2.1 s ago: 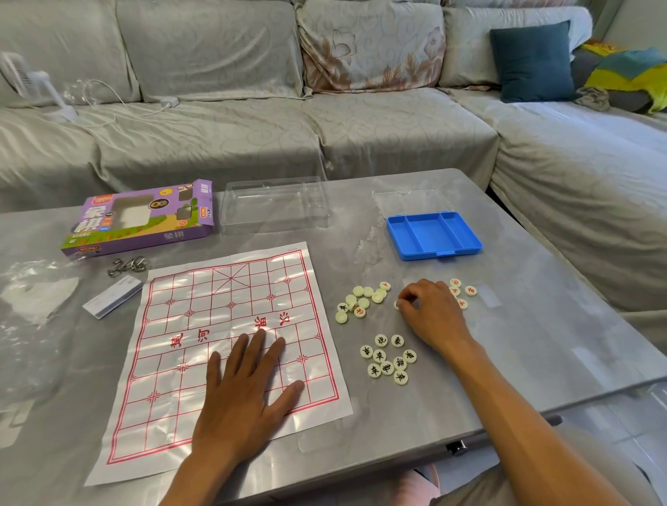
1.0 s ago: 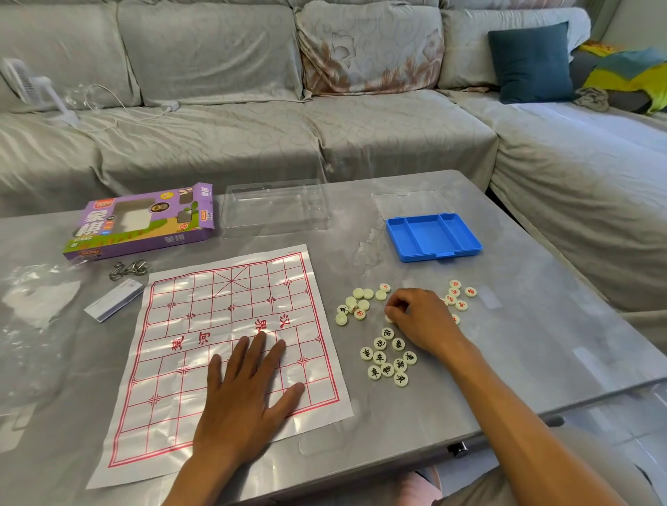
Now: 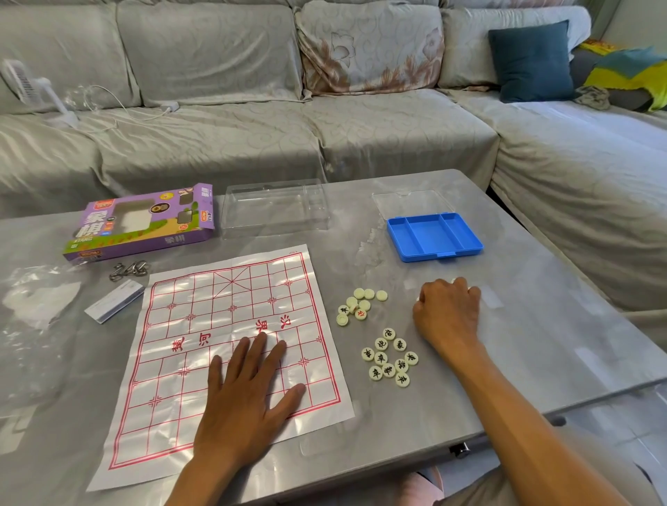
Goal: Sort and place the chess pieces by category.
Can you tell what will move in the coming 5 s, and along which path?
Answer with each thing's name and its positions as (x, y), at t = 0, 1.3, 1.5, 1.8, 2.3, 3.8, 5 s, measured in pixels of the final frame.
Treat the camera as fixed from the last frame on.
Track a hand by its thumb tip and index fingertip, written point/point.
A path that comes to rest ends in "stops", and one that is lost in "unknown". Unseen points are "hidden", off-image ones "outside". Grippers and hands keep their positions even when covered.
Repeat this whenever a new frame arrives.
right hand: (423, 295)/(426, 300) (368, 312)/(361, 301) (359, 316)/(362, 312) (356, 314)/(363, 309) (359, 311)/(361, 311) (360, 309)/(360, 306) (341, 325)/(344, 309)

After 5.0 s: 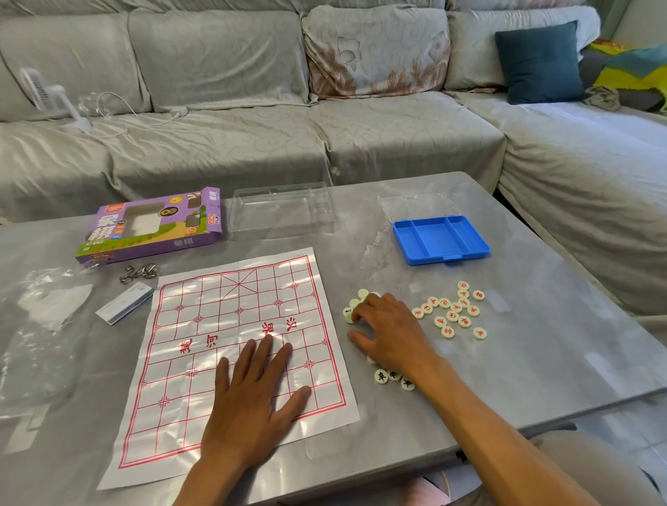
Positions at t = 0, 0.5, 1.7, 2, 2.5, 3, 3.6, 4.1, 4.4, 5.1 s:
round chess piece with black character: hidden hidden (366, 302) (373, 311) (385, 318) (387, 326) (388, 335) hidden hidden hidden
round chess piece with black character: hidden hidden (374, 296) (374, 296) (374, 296) (374, 298) (386, 317) (395, 335) hidden hidden
round chess piece with black character: (364, 294) (364, 294) (364, 294) (364, 294) (364, 294) (364, 294) (364, 294) (364, 294) (359, 293) (394, 328)
right hand: (347, 328)/(350, 312) (356, 316)/(358, 317) (382, 313)/(369, 309) (370, 314)/(367, 306) (386, 306)/(383, 307) (378, 303)/(368, 289) (390, 303)/(383, 307) (423, 294)/(410, 292) (375, 307)/(355, 288) (389, 304)/(377, 302)

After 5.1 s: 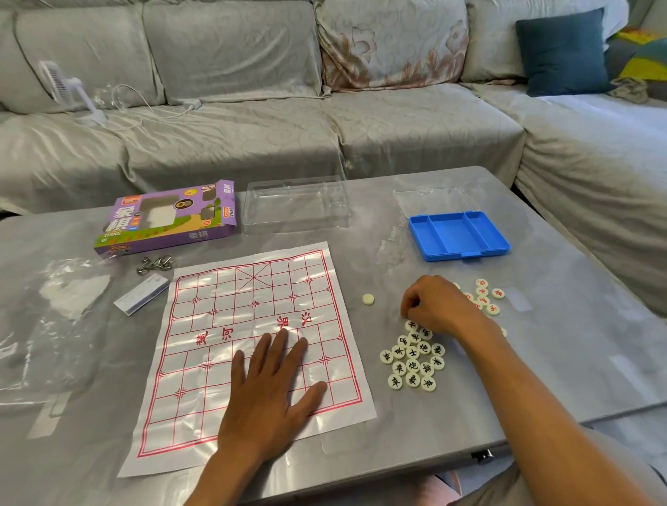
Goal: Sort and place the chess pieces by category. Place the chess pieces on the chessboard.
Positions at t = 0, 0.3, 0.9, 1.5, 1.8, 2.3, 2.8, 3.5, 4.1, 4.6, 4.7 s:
round chess piece with black character: (428, 384) (428, 384) (428, 384) (428, 384) (428, 384) (428, 384) (427, 384) (380, 393) (332, 403) stops
round chess piece with black character: (395, 382) (395, 382) (395, 382) (395, 382) (395, 382) (395, 382) (395, 382) hidden hidden hidden (319, 377)
round chess piece with red character: (368, 298) (369, 303) (388, 319) (440, 291) (442, 297) stops
left hand: (321, 380)/(303, 333) (321, 380)/(304, 332) (322, 379)/(303, 335) (321, 382)/(304, 335) (310, 404)/(310, 346) (273, 454)/(274, 384) (281, 446)/(274, 393) (270, 444)/(269, 415) (407, 402)/(404, 400) (381, 380)/(381, 370) (335, 377)/(333, 369)
right hand: (406, 300)/(393, 298) (373, 303)/(361, 300) (386, 303)/(376, 301) (424, 280)/(420, 278) (333, 391)/(322, 359) (354, 430)/(347, 406) (419, 389)/(420, 382) (329, 400)/(332, 399) (416, 393)/(422, 393) (406, 389)/(413, 392) (385, 396)/(391, 398)

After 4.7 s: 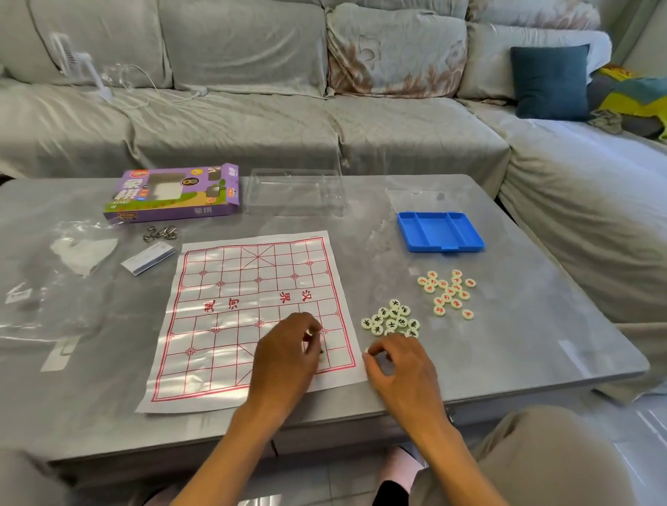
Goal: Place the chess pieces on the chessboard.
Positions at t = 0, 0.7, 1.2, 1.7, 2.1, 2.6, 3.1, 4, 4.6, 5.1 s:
round chess piece with black character: (402, 338) (402, 338) (402, 338) (402, 337) (402, 337) (401, 334) (399, 339) (394, 349) (395, 343) hidden
round chess piece with black character: (412, 334) (412, 334) (412, 334) hidden hidden hidden (398, 338) (308, 354) (298, 360) (298, 360)
left hand: (324, 334)/(323, 329) (311, 338)/(312, 323) (314, 331)/(314, 329) (243, 353)/(243, 349) stops
right hand: (365, 355)/(371, 357) (331, 338)/(333, 338) (338, 341)/(333, 334) (400, 338)/(395, 329) (396, 334)/(401, 328) (399, 335)/(398, 326) (388, 333)/(391, 334) (296, 353)/(298, 348) (389, 339)/(393, 329) (343, 327)/(347, 323)

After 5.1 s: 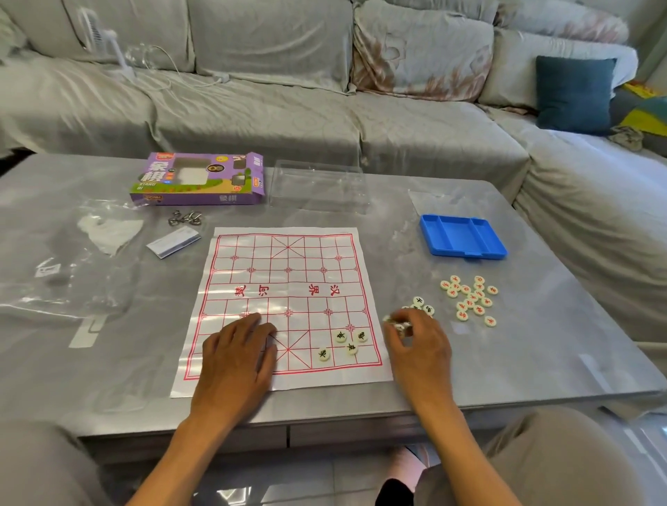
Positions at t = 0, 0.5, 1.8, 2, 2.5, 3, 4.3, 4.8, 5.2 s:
round chess piece with black character: (389, 319) (305, 331) stops
round chess piece with black character: (400, 327) (315, 340) stops
round chess piece with black character: (403, 333) (394, 331) (317, 320) stops
round chess piece with black character: hidden hidden hidden hidden (406, 308) (404, 306) (350, 326) stops
right hand: (372, 325)/(375, 321) (378, 329)/(379, 323) (384, 305)/(385, 299) (397, 311)/(396, 307) (408, 307)/(411, 305) (401, 304)/(398, 300) (413, 325)/(413, 318) (413, 310)/(412, 309) (413, 308)/(415, 310)

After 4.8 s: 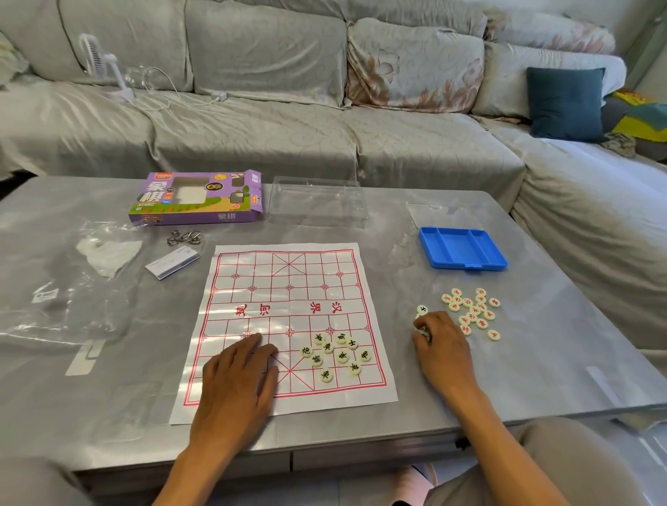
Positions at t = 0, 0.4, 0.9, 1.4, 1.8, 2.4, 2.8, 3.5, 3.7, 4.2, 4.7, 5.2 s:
round chess piece with black character: (422, 310) (422, 310) (422, 310) (422, 310) (422, 310) (422, 310) (422, 310) (421, 310) (420, 311) (400, 330) (376, 353) (376, 353)
round chess piece with black character: hidden hidden hidden (418, 310) (418, 310) (418, 310) (418, 310) (415, 314) (414, 314) (375, 350) (384, 363) (384, 363)
round chess piece with black character: hidden hidden (408, 323) (363, 316) (356, 328) stops
left hand: (272, 367)/(272, 358) (272, 366)/(272, 358) (273, 366)/(272, 358) (273, 367)/(273, 357) (273, 366)/(273, 357) (273, 368)/(272, 359) (272, 369)/(272, 360) (273, 369)/(271, 359) (273, 368)/(271, 359) (273, 368)/(272, 359) (291, 380)/(278, 360) (302, 382)/(286, 361)
right hand: (415, 326)/(414, 325) (415, 324)/(417, 326) (408, 321)/(405, 312) (360, 314)/(358, 312) (430, 319)/(429, 315) (338, 321)/(334, 318) (340, 306)/(338, 306) (413, 314)/(412, 306) (414, 315)/(414, 308) (363, 345)/(368, 344) (408, 344)/(403, 329) (473, 330)/(476, 318)

